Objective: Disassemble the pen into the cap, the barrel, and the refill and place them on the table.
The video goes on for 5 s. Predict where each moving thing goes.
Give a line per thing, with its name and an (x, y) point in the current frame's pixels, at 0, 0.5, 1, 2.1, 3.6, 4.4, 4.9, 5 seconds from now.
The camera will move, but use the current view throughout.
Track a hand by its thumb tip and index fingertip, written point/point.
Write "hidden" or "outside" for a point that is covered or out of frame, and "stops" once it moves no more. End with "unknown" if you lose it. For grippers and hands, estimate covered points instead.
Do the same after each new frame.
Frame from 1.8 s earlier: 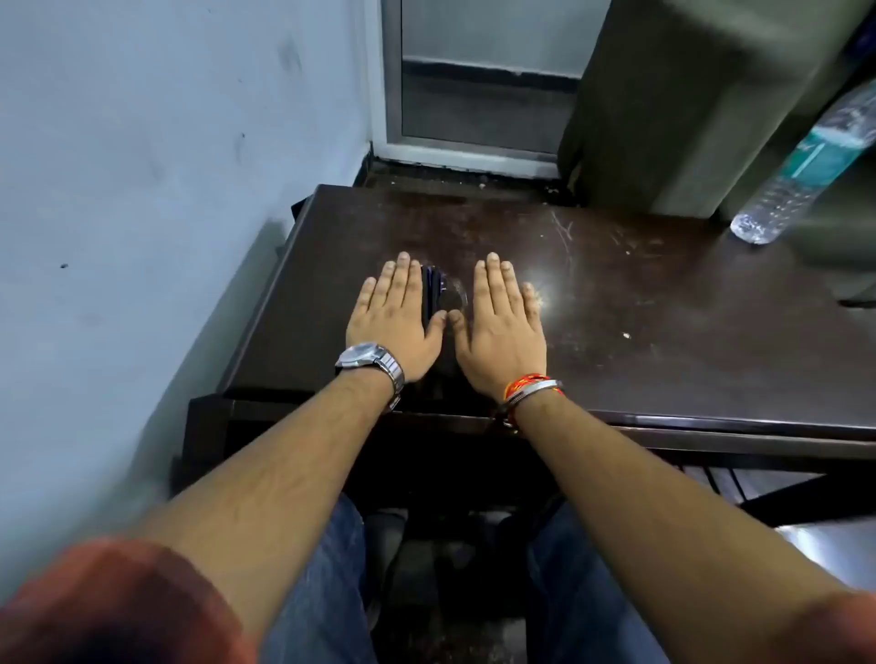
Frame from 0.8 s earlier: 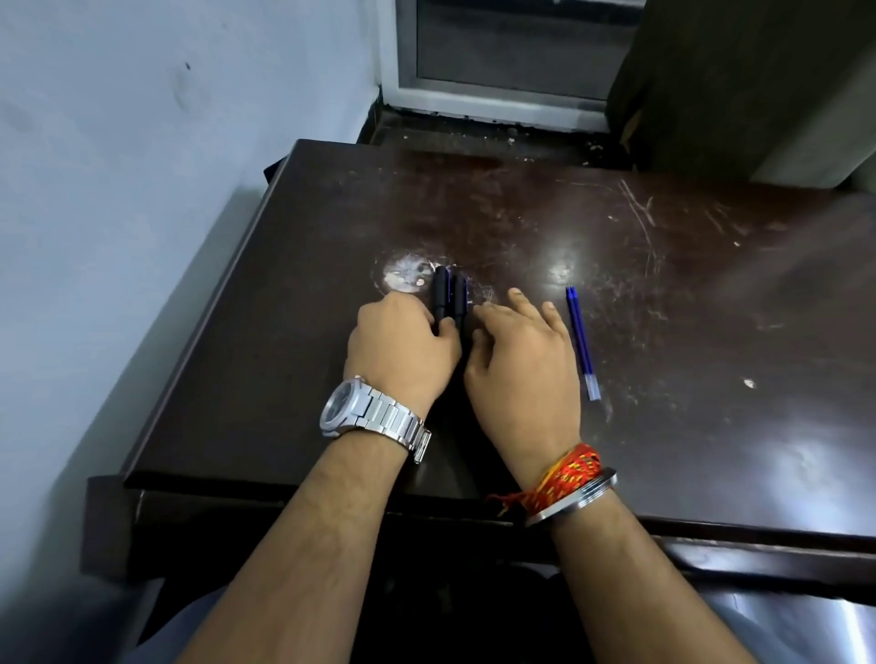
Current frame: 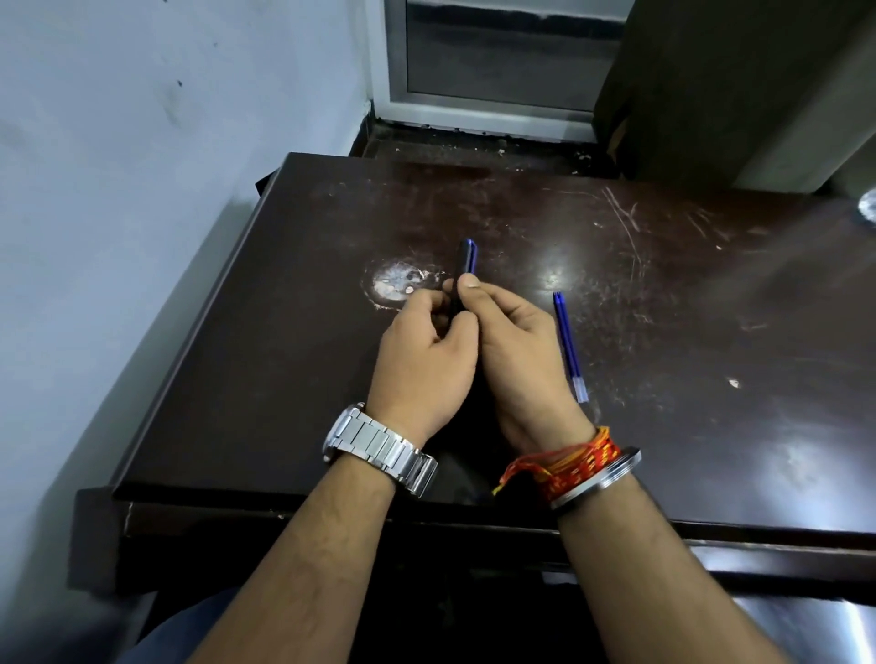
black pen barrel: (457, 322) (470, 324) (403, 325) (436, 332) (456, 334) (453, 337) (463, 362) (457, 364)
black pen cap with blue clip: (468, 260) (493, 266) (463, 282) hidden hidden hidden hidden hidden
black pen grip with blue tip: hidden hidden (410, 278) (459, 284) (464, 287) (465, 286) (541, 253) (554, 257)
left hand: (469, 310)/(471, 306) (482, 297)/(490, 296) (428, 306)/(423, 342) (441, 319)/(447, 327) (460, 331)/(471, 320) (458, 334)/(471, 334) (474, 353)/(474, 341) (468, 352)/(467, 349)
right hand: (458, 279)/(438, 288) (478, 280)/(460, 301) (453, 293)/(441, 318) (439, 286)/(437, 305) (470, 288)/(469, 281) (459, 297)/(468, 284) (515, 266)/(541, 260) (525, 269)/(552, 265)

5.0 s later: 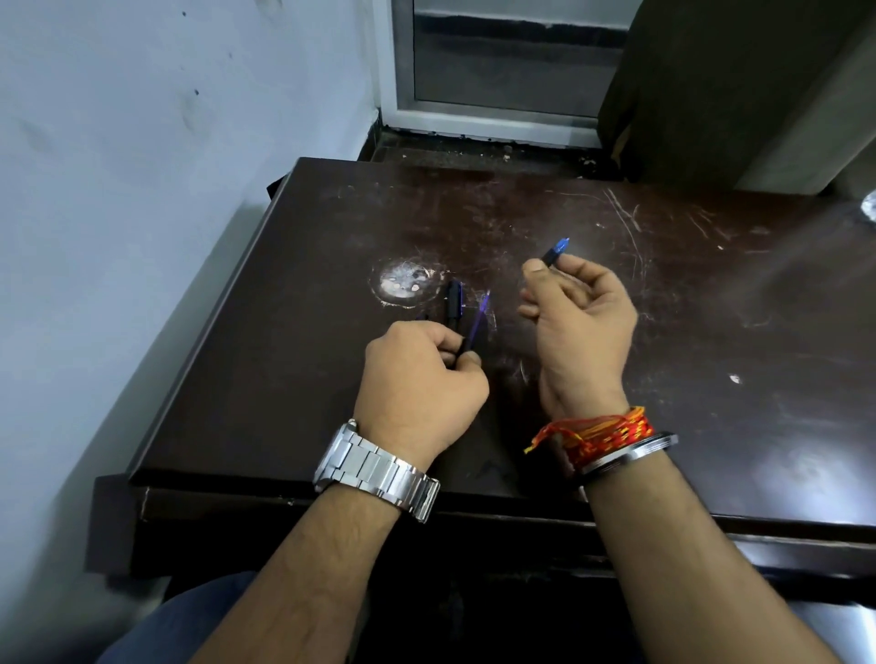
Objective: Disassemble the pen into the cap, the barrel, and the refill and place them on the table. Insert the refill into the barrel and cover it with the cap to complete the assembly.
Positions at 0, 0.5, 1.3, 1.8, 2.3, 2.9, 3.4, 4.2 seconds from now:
black pen barrel: (460, 356) (421, 336) (430, 341) (420, 333) (388, 335) (403, 304) (450, 325) (453, 327)
black pen grip with blue tip: (554, 253) (467, 328) (483, 342) stops
blue ink refill: (478, 319) (425, 303) (509, 289) (467, 296) (406, 323) hidden hidden hidden
blue ink refill: (570, 342) (570, 342) (570, 342) (570, 342) hidden hidden (562, 302) (566, 303)
left hand: (471, 346)/(469, 342) (433, 327)/(431, 336) (436, 328)/(432, 364) (439, 329)/(434, 346) (395, 351)/(377, 363) (416, 297)/(421, 319) (465, 312)/(461, 301) (468, 313)/(463, 303)
right hand: (527, 265)/(552, 262) (466, 319)/(469, 337) (519, 268)/(508, 284) (466, 285)/(457, 310) (498, 288)/(488, 305) (525, 304)/(517, 304) (557, 323)/(553, 331) (558, 327)/(562, 334)

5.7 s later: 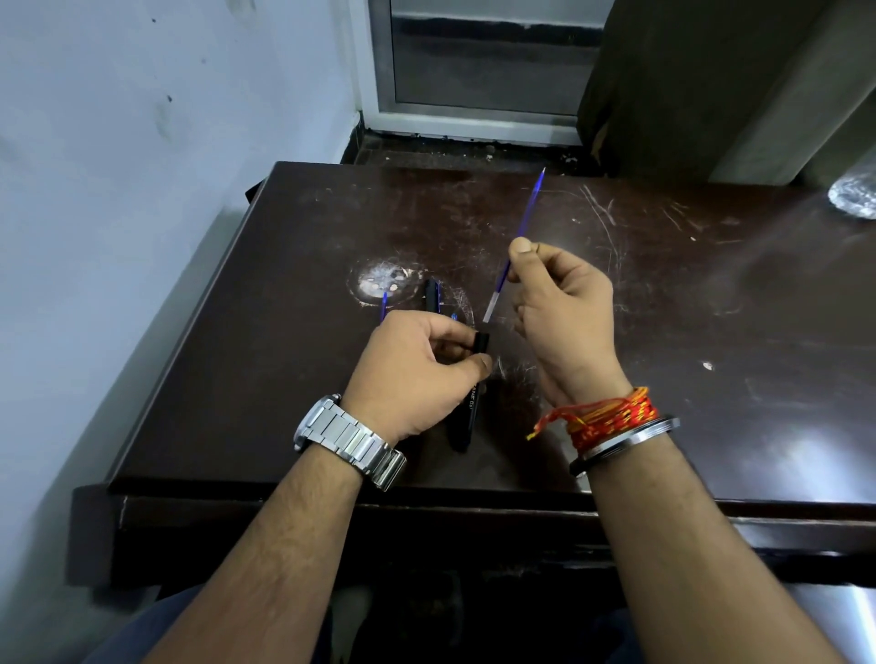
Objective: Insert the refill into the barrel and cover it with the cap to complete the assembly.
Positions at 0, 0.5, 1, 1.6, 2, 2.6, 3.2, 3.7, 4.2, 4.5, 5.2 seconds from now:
black pen barrel: (472, 383) (445, 344) (439, 353) (461, 392) (462, 393) (457, 387) (451, 373) (449, 368) (450, 358) (458, 358) (457, 363)
black pen grip with blue tip: (454, 315) (454, 315) (457, 329) (503, 253) (492, 260) (473, 263) (449, 286) (442, 289) (448, 286) stops
blue ink refill: (516, 246) (435, 262) (435, 274) (480, 313) (481, 311) (472, 308) hidden hidden hidden hidden hidden
left hand: (494, 356)/(493, 349) (457, 314)/(455, 300) (454, 319)/(445, 311) (482, 363)/(475, 357) (482, 362)/(477, 358) (474, 353)/(471, 345) (472, 337)/(466, 328) (463, 334)/(449, 328) (468, 337)/(447, 326) (465, 330)/(462, 322) (476, 335)/(458, 327)
right hand: (516, 240)/(507, 261) (494, 252)/(476, 302) (465, 323)/(473, 338) (507, 252)/(490, 266) (496, 259)/(480, 273) (483, 266)/(471, 275) (458, 289)/(451, 307) (438, 289)/(463, 305) (441, 296)/(437, 308) stops

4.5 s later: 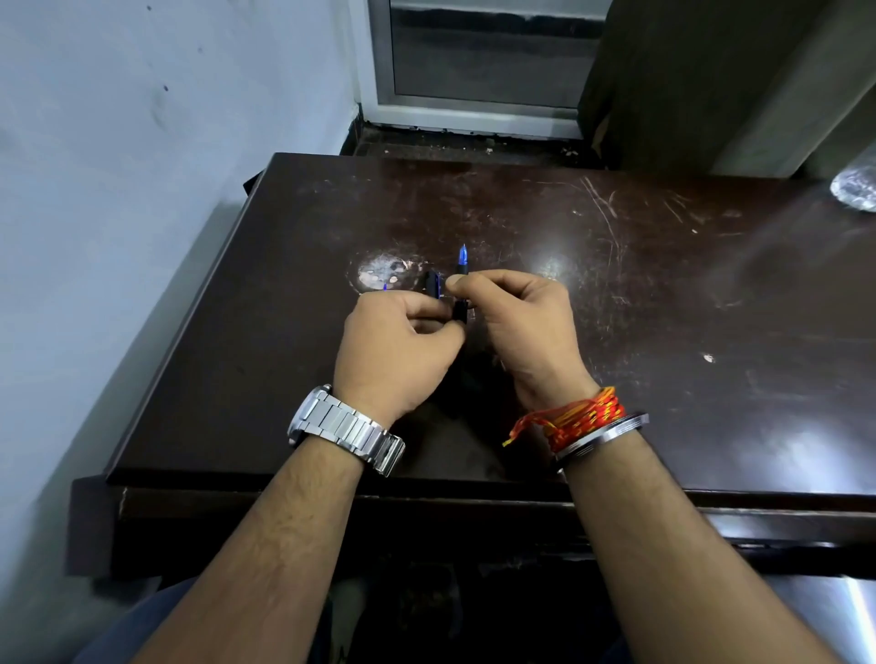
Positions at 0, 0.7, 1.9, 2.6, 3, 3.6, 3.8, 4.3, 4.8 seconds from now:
black pen barrel: (458, 349) (458, 354) (418, 306) (390, 321) (412, 322) (455, 338) (457, 339) (451, 339) (445, 360)
black pen cap with blue clip: hidden hidden hidden (403, 322) (445, 292) (509, 248) (514, 246) (475, 264) (472, 267)
black pen grip with blue tip: (461, 270) (457, 272) (424, 261) (403, 285) (429, 271) (472, 290) (476, 290) hidden hidden
left hand: (465, 321)/(462, 314) (477, 326)/(459, 318) (432, 298)/(420, 311) (410, 328)/(389, 340) (450, 315)/(432, 336) (450, 319)/(483, 343) (451, 321)/(484, 348) (458, 316)/(475, 328) (456, 299)/(473, 301)
right hand: (446, 282)/(444, 291) (442, 285)/(441, 293) (455, 262)/(450, 300) (451, 311)/(445, 321) (437, 290)/(433, 314) (513, 244)/(495, 240) (518, 244)/(499, 242) (480, 258)/(460, 262) (478, 260)/(457, 265)

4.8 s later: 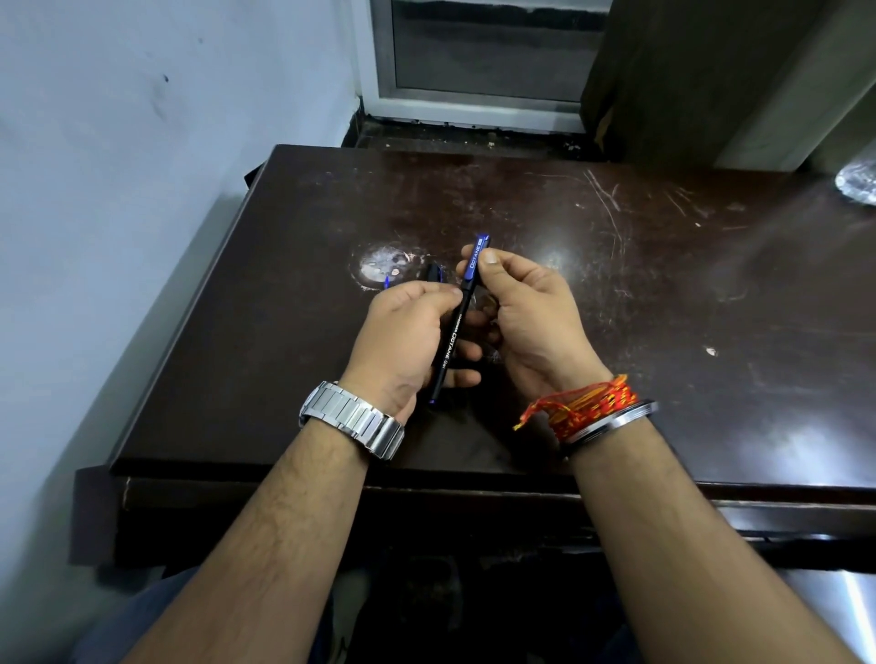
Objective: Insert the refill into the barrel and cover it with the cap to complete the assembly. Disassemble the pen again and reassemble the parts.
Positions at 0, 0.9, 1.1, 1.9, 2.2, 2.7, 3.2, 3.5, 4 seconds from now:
black pen barrel: (448, 352) (455, 319) (453, 321) (466, 325) (517, 342) (527, 316) (540, 310) hidden hidden
black pen cap with blue clip: (475, 259) (471, 267) (466, 271) (495, 254) (518, 276) (521, 286) (537, 280) (534, 274) (536, 267)
black pen barrel: (437, 332) (437, 332) (437, 332) (437, 332) (437, 332) (437, 332) (437, 332) (441, 326) (471, 329)
black pen cap with blue clip: (434, 274) (434, 274) (434, 274) (434, 274) (434, 274) (434, 274) (434, 274) (437, 282) (474, 263)
left hand: (459, 290)/(476, 293) (448, 298)/(463, 309) (443, 301)/(458, 314) (450, 290)/(456, 295) (433, 289)/(426, 296) (445, 337)/(433, 343) (446, 340)/(435, 349) (450, 338)/(432, 353) (466, 335)/(457, 352)
right hand: (480, 252)/(460, 256) (473, 261)/(463, 237) (468, 268)/(458, 244) (467, 269)/(467, 308) (506, 289)/(521, 301) (524, 317)/(535, 318) (537, 311)/(547, 308) (527, 298)/(534, 311) (455, 273)/(456, 305)

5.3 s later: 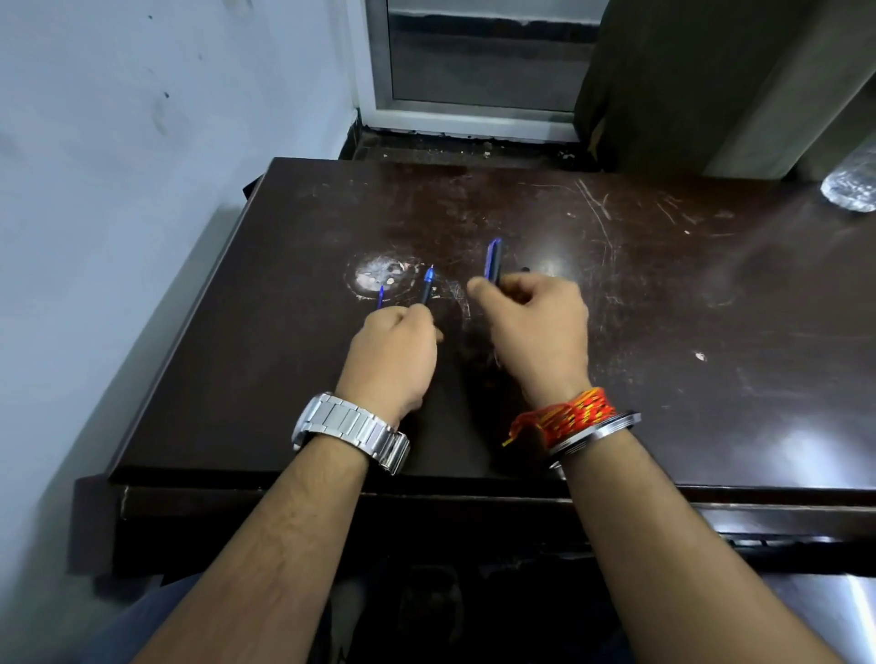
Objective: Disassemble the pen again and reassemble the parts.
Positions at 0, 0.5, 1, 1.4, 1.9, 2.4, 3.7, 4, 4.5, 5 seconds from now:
black pen barrel: (422, 308) (440, 335) (461, 364) (451, 360) (448, 355) (445, 360) (439, 362) (440, 361) (425, 367) (420, 361)
black pen cap with blue clip: (493, 261) (470, 311) hidden hidden hidden hidden hidden hidden (470, 320) (470, 320)
black pen grip with blue tip: (427, 286) (439, 283) (460, 283) (461, 279) (457, 281) (457, 281) (451, 285) (454, 287) (497, 256) (484, 310)
left hand: (425, 320)/(457, 335) (458, 317)/(448, 323) (474, 332)/(468, 333) (477, 325)/(452, 324) (461, 315)/(430, 273) (479, 317)/(436, 275) (456, 319)/(431, 273) (457, 324)/(435, 276) (448, 338)/(442, 327) (443, 330)/(431, 319)
right hand: (476, 275)/(478, 305) (469, 308)/(483, 322) (442, 277)/(447, 306) (443, 270)/(439, 298) (439, 271)/(433, 297) (441, 273)/(433, 296) (445, 284)/(464, 283) (445, 277)/(458, 283) (494, 254)/(510, 255) (492, 303)/(482, 304)

